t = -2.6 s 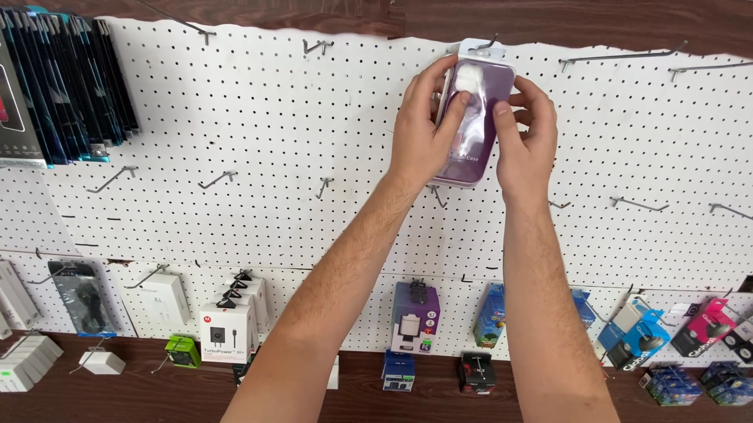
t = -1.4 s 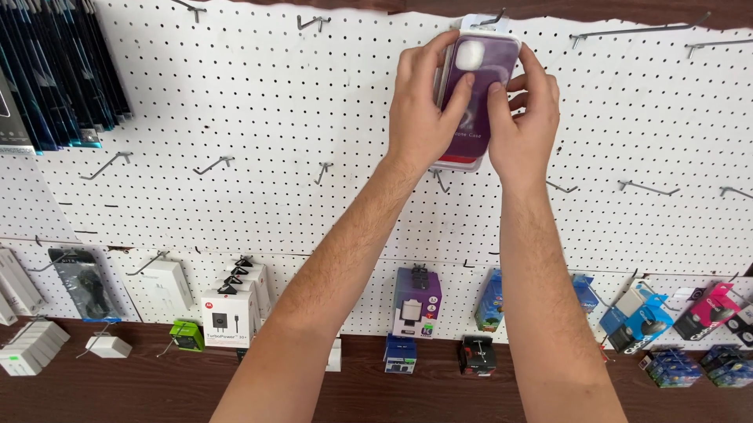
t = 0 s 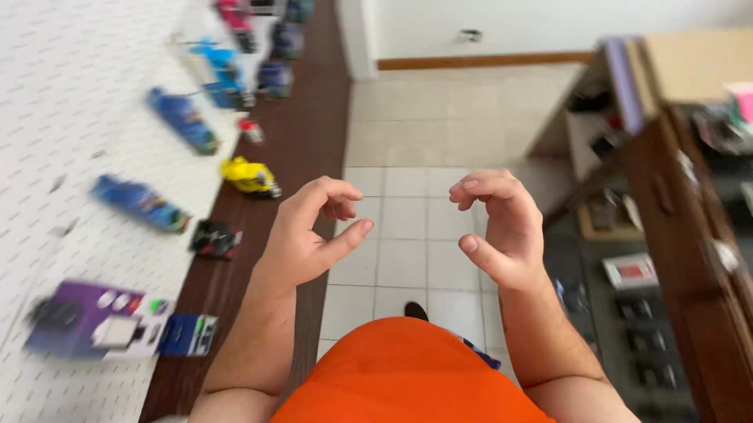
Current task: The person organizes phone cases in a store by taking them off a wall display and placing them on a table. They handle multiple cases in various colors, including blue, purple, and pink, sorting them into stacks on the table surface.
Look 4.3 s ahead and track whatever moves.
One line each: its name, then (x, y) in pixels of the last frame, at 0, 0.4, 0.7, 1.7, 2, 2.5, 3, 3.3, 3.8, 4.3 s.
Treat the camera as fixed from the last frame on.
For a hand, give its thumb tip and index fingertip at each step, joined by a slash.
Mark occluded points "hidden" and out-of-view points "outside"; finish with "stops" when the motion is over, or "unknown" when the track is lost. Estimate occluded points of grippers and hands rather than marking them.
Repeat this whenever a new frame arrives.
left hand: (369, 222)/(359, 199) (584, 372)/(609, 358) outside outside outside outside outside outside outside outside
right hand: (460, 238)/(467, 191) outside outside outside outside outside outside outside outside outside

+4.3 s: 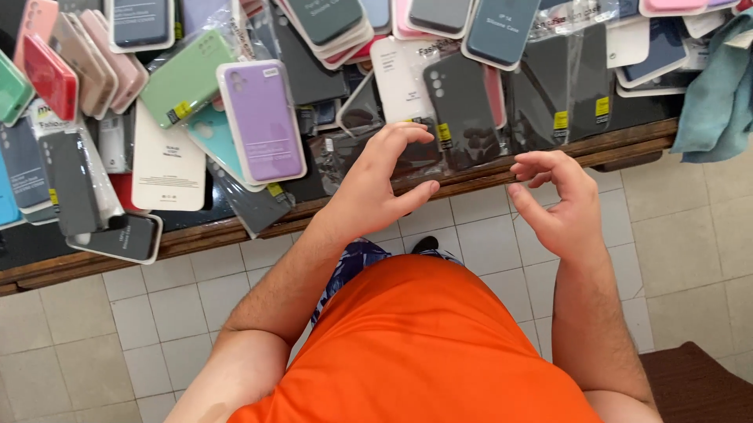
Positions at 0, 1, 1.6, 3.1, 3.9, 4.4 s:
gray and pink phone case stack: (439, 11) (439, 11) outside (422, 59) (441, 84) (443, 82)
dark teal-blue phone case: (502, 26) (502, 26) (504, 3) outside hidden hidden
left hand: (434, 185)/(432, 138) (443, 11)/outside (453, 15)/outside (417, 83)/(405, 34) (452, 101)/(430, 52) (462, 91)/(440, 58)
right hand: (512, 185)/(520, 159) (510, 104)/(515, 77) (476, 57)/outside (427, 113)/(447, 61) (457, 113)/(456, 70) (601, 25)/(626, 0)

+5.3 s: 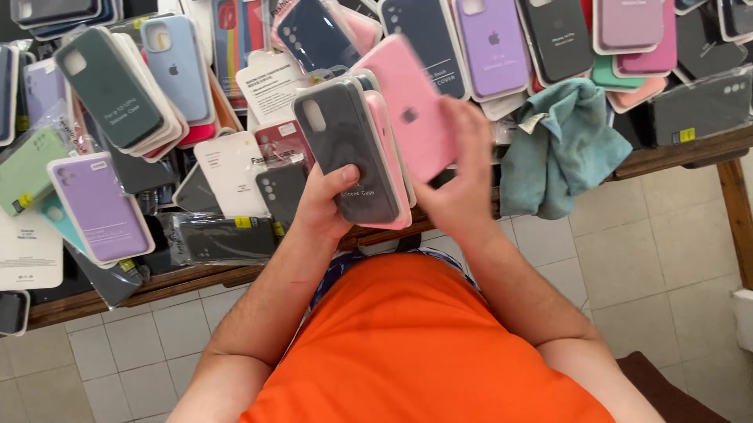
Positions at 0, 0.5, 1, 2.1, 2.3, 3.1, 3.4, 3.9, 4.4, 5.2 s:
gray and pink phone case stack: (347, 153) (348, 130) (352, 129) (503, 123) (490, 115) (474, 94) (480, 104) (491, 124) (494, 151) (517, 167)
dark teal-blue phone case: hidden hidden (385, 77) hidden hidden hidden hidden hidden (507, 108) (518, 139)
light pink Apple phone case: (409, 112) (409, 115) (413, 120) (555, 95) (541, 89) (527, 80) (530, 92) (551, 119) (563, 134) (564, 147)
mauve Apple phone case: (627, 18) (627, 18) (627, 18) outside outside (709, 117) outside (676, 28) (645, 10) (598, 43)
magenta phone case: (653, 54) (653, 54) (653, 54) (661, 19) (648, 49) (745, 158) outside (622, 110) (537, 59) (511, 48)
left hand: (362, 167)/(362, 140) (362, 143)/(361, 127) (366, 150)/(366, 122) (527, 133)/(505, 111) (515, 126)/(490, 101) (489, 109)/(481, 83) (492, 115)/(482, 94) (506, 139)/(503, 107) (505, 186)/(510, 136) (509, 190)/(525, 137)
right hand: (399, 165)/(443, 100) (430, 156)/(447, 103) (414, 138)/(411, 123) (612, 31)/outside (649, 26)/outside outside outside (710, 67)/(680, 73) (691, 57)/(679, 60) (552, 128)/(575, 74)

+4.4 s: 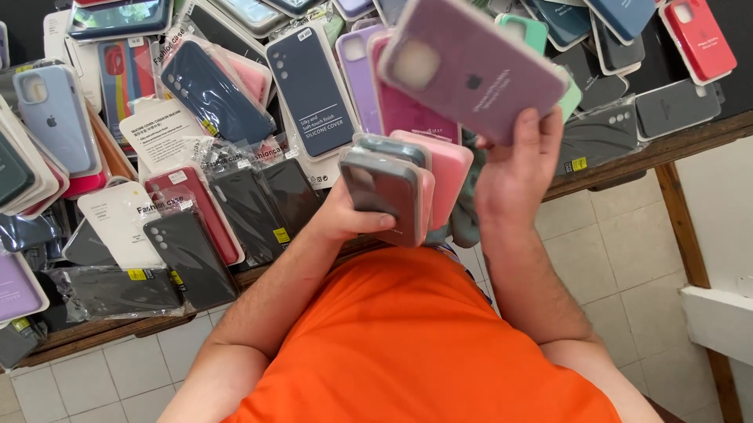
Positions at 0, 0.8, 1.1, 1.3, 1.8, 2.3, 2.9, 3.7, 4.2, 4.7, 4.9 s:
gray and pink phone case stack: (382, 194) (391, 214) (332, 156) (326, 131) (328, 129) (324, 128) (336, 135) (299, 108) (268, 87) (214, 82) (225, 95)
dark teal-blue phone case: (394, 150) (396, 179) (350, 103) hidden hidden hidden (353, 75) (342, 78) (300, 79) stops
light pink Apple phone case: (447, 174) (437, 192) (396, 135) (384, 106) (383, 105) (380, 104) (394, 112) (401, 119) stops
mauve Apple phone case: (473, 73) (441, 100) (494, 69) (500, 64) (525, 50) (507, 57) (455, 73) (470, 69) (474, 68) stops
magenta phone case: (406, 108) (386, 89) (436, 77) (438, 75) (460, 70) (461, 91) stops
left hand: (396, 227)/(396, 179) (386, 238)/(395, 186) (352, 185)/(343, 133) (338, 143)/(336, 119) (343, 144)/(334, 120) (337, 142)/(330, 113) (349, 148)/(343, 130) (313, 116)/(301, 103) (286, 101)/(256, 77) (225, 76)/(153, 56) (235, 93)/(140, 56)
right hand: (534, 108)/(529, 110) (431, 172)/(446, 120) (474, 135)/(499, 93) (483, 129)/(506, 91) (504, 107)/(528, 74) (511, 102)/(531, 85) (453, 133)/(473, 106) (484, 111)/(510, 97) (489, 113)/(514, 94) stops

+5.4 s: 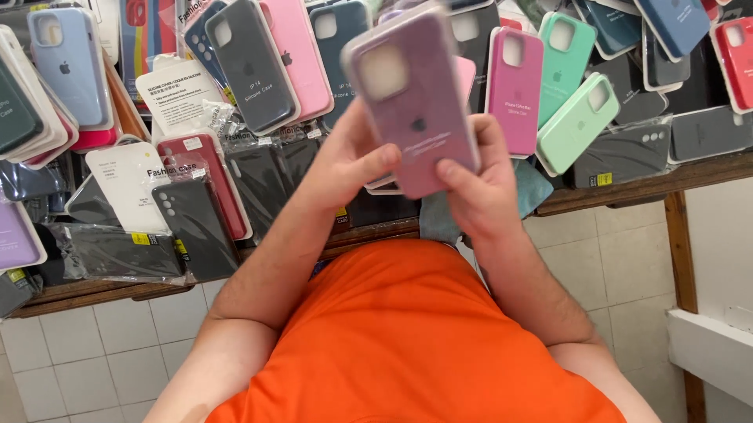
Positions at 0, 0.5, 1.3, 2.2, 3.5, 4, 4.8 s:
mauve Apple phone case: (413, 106) (398, 129) (405, 117) (415, 45) hidden (439, 53) (455, 101)
magenta phone case: (514, 90) (514, 90) (514, 90) (527, 105) (417, 123) (429, 128) (424, 128)
turquoise green phone case: (562, 63) (562, 63) (665, 24) (407, 132) hidden hidden hidden
red silicone phone case: (513, 22) (513, 22) (513, 22) (513, 22) (516, 61) (606, 49) (601, 74)
left hand: (406, 157)/(403, 82) (403, 147)/(403, 114) (410, 134)/(407, 104) (405, 134)/(396, 102) (413, 135)/(400, 106) (427, 142)/(408, 106) (414, 138)/(399, 101)
right hand: (442, 162)/(463, 134) (588, 80)/(603, 75) outside (495, 123)/(537, 82) (529, 67)/(527, 69) (641, 74)/(638, 61) (619, 83)/(658, 67)

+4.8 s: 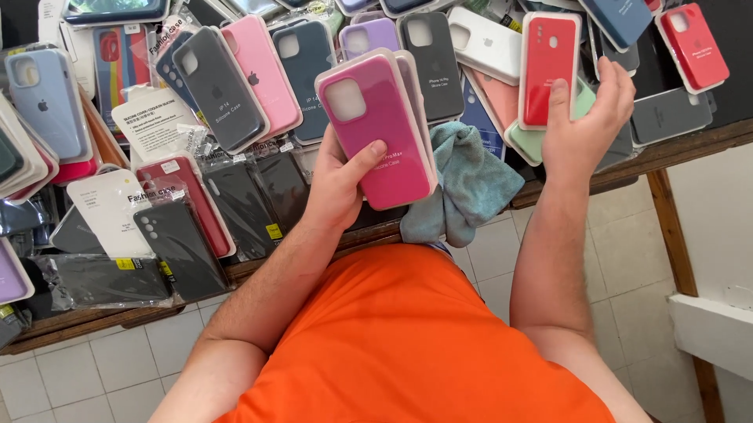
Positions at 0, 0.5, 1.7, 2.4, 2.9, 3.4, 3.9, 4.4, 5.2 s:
mauve Apple phone case: (414, 106) (417, 122) (485, 102) (468, 110) (442, 108) (436, 99) (416, 111) (345, 191) outside
magenta phone case: (376, 132) (372, 148) (433, 142) (412, 149) (388, 152) (386, 148) (369, 165) (298, 249) outside
turquoise green phone case: hidden hidden hidden (452, 128) (422, 124) (418, 116) (400, 132) (327, 213) outside
red silicone phone case: (549, 71) (575, 68) (575, 68) (575, 68) (575, 68) (575, 68) (575, 68) (575, 68) hidden
white Apple phone case: (486, 46) (486, 46) (486, 46) (486, 46) (498, 23) outside (494, 32) (378, 140) outside
left hand: (379, 144)/(364, 111) (381, 162)/(362, 124) (448, 151)/(420, 124) (429, 155)/(389, 133) (403, 160)/(378, 147) (399, 154)/(373, 139) (381, 174)/(351, 156) (307, 253)/(282, 241) outside
right hand: (566, 77)/(600, 60) (410, 167)/(409, 136) (480, 140)/(482, 124) (498, 59)/(496, 39) (502, 53)/(520, 15) (541, 18)/outside (498, 58)/(499, 25) (377, 158)/(377, 85) outside

